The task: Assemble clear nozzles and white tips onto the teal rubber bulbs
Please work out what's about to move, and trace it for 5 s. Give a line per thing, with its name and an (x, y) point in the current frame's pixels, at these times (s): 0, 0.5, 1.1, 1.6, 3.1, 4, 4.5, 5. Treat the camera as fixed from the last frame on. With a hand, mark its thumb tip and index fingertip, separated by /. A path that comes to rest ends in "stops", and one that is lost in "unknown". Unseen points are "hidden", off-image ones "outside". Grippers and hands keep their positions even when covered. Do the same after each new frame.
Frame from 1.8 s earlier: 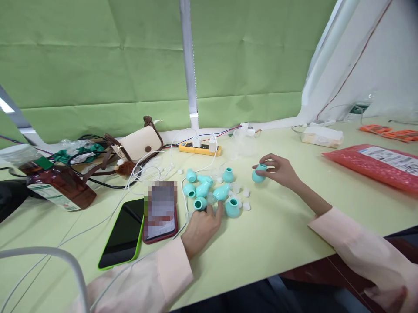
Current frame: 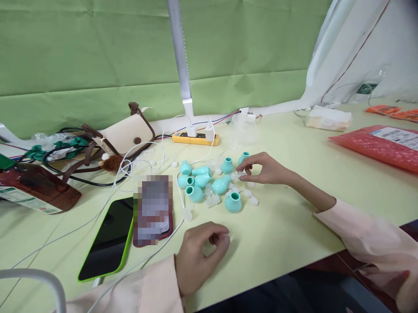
clear plastic nozzle: (236, 177) (217, 221) (215, 224) (207, 220) (208, 223) (209, 226) (208, 223) (207, 220)
left hand: (226, 237)/(229, 237) (222, 226)/(223, 221) (221, 228)/(217, 225) (205, 225)/(207, 212) (209, 220)/(214, 212) (213, 226)/(214, 213) (213, 224)/(207, 207) (213, 223)/(210, 213)
right hand: (242, 178)/(237, 172) (223, 236)/(220, 232) (295, 189)/(288, 187) (240, 233)/(233, 227) (216, 225)/(213, 229) (214, 238)/(212, 229) (223, 228)/(219, 219) (236, 210)/(238, 201)

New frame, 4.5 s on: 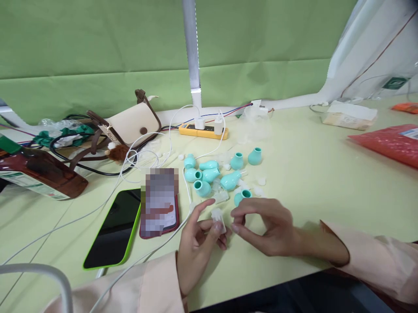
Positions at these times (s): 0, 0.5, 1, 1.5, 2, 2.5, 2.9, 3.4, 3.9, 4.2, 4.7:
teal rubber bulb: (242, 197) (242, 200) (243, 213) (246, 210) (238, 224) (240, 231) (236, 230) (236, 224) (237, 231) (240, 225) (207, 230)
clear plastic nozzle: (218, 220) (216, 216) (214, 218) (216, 216) (211, 216) (219, 227) (218, 225) (216, 223) (216, 228) (213, 225) (221, 216)
left hand: (224, 222)/(217, 203) (224, 220)/(219, 210) (220, 224)/(213, 213) (220, 221)/(216, 210) (211, 206)/(214, 223) (213, 211)/(208, 235) (211, 210)/(206, 233) (210, 212)/(206, 233) (212, 217)/(209, 236) (228, 232)/(217, 232) (218, 226)/(213, 217)
right hand: (235, 227)/(232, 217) (246, 208)/(249, 199) (247, 227)/(244, 208) (244, 225)/(238, 205) (233, 234)/(227, 220) (232, 236)/(228, 224) (226, 236)/(225, 221) (223, 236)/(226, 217) (223, 226)/(224, 222) (233, 238)/(233, 218) (249, 191)/(250, 189)

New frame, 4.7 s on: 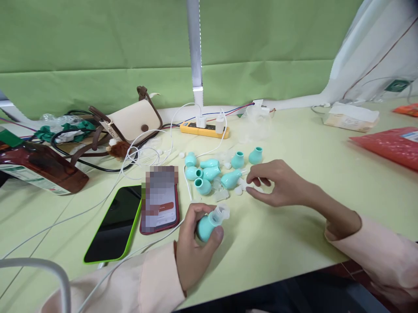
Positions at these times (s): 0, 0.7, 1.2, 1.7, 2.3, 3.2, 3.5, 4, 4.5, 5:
teal rubber bulb: (207, 227) (211, 229) (210, 229) (210, 232) (212, 237) (211, 236) (211, 236) (212, 235) (286, 154) (276, 148)
clear plastic nozzle: (221, 214) (232, 217) (231, 218) (230, 221) (231, 226) (230, 222) (229, 223) (233, 225) (296, 138) (284, 137)
white soft tip: (246, 186) (249, 193) (244, 210) (242, 214) (242, 222) (243, 215) (240, 218) (246, 220) (301, 129) (288, 132)
left hand: (218, 223)/(213, 215) (224, 228)/(220, 217) (230, 228)/(224, 215) (228, 228)/(227, 218) (230, 233)/(230, 227) (226, 232)/(229, 218) (227, 233)/(230, 223) (231, 235)/(230, 223) (222, 236)/(234, 229) (221, 239)/(237, 240)
right hand: (249, 190)/(250, 187) (256, 196)/(254, 194) (256, 214)/(247, 213) (251, 219)/(241, 217) (251, 228)/(242, 227) (248, 227)/(237, 213) (246, 231)/(236, 222) (249, 233)/(239, 221) (302, 123)/(302, 125) (288, 132)/(288, 131)

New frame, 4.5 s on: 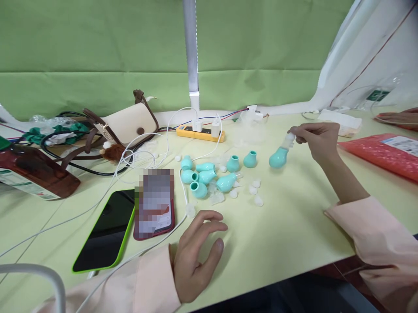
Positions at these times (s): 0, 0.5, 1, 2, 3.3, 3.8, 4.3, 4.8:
teal rubber bulb: (278, 158) (270, 152) stops
clear plastic nozzle: (287, 143) (277, 142) stops
clear plastic nozzle: (216, 198) (216, 198) (216, 198) (226, 225) (217, 226) (213, 223) (213, 219) (211, 218)
white soft tip: (291, 135) (280, 137) stops
left hand: (217, 240)/(229, 232) (217, 243)/(232, 243) (227, 252)/(230, 241) (222, 234)/(227, 227) (221, 237)/(217, 222) (220, 229)/(209, 218) (218, 226)/(208, 214) (218, 223)/(209, 213)
right hand: (293, 129)/(293, 131) (281, 137)/(280, 136) (255, 168)/(254, 163) (229, 232)/(225, 225) (220, 189)/(221, 194) (221, 191)/(221, 192) (223, 217)/(223, 216) (222, 219)/(219, 219)

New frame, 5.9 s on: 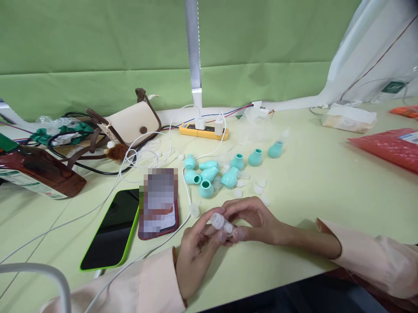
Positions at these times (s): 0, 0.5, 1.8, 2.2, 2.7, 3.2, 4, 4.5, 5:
teal rubber bulb: (230, 177) (230, 177) (230, 177) (230, 177) (228, 181) (227, 181) (236, 181) (236, 208) (233, 224)
clear plastic nozzle: (221, 223) (222, 230) (217, 224) (219, 227) (219, 225) (220, 228) (211, 216) (212, 224) (208, 235)
left hand: (225, 230)/(226, 213) (229, 240)/(232, 223) (231, 232)/(229, 216) (232, 236)/(225, 213) (224, 226)/(224, 219) (229, 232)/(224, 225) (213, 216)/(210, 210) (215, 224)/(213, 228) (213, 227)/(207, 236)
right hand: (234, 237)/(223, 225) (231, 244)/(219, 235) (226, 241)/(224, 232) (236, 191)/(230, 160) (235, 187)/(224, 174) (231, 193)/(221, 176) (236, 197)/(244, 187) (237, 223)/(233, 202) (229, 241)/(225, 220)

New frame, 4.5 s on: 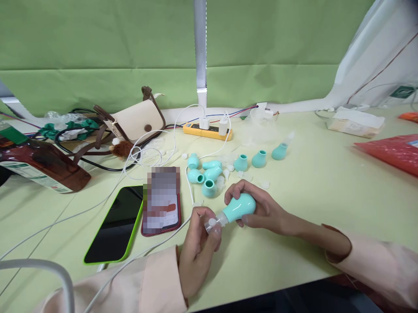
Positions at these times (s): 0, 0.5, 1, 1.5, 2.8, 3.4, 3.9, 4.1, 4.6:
teal rubber bulb: (240, 208) (237, 224) (236, 227) (241, 224) (241, 245) (236, 219) (215, 235) (212, 236) (208, 234)
clear plastic nozzle: (215, 223) (211, 234) (211, 235) (213, 234) (218, 241) (213, 210) (215, 213) (223, 219) (226, 221)
white soft tip: (261, 191) (261, 191) (261, 191) (261, 191) (261, 191) (261, 191) (254, 201) (251, 205) (243, 215)
left hand: (218, 223)/(216, 227) (216, 226)/(210, 235) (215, 230)/(213, 236) (221, 231)/(216, 225) (212, 218)/(211, 236) (228, 220)/(217, 220) (217, 222)/(222, 213) (224, 233)/(221, 216) (227, 230)/(225, 223)
right hand: (240, 223)/(237, 202) (232, 241)/(229, 220) (230, 243)/(228, 225) (229, 248)/(224, 228) (229, 259)/(222, 237) (236, 233)/(236, 212) (250, 182)/(242, 181) (249, 185)/(244, 182) (250, 223)/(242, 212)

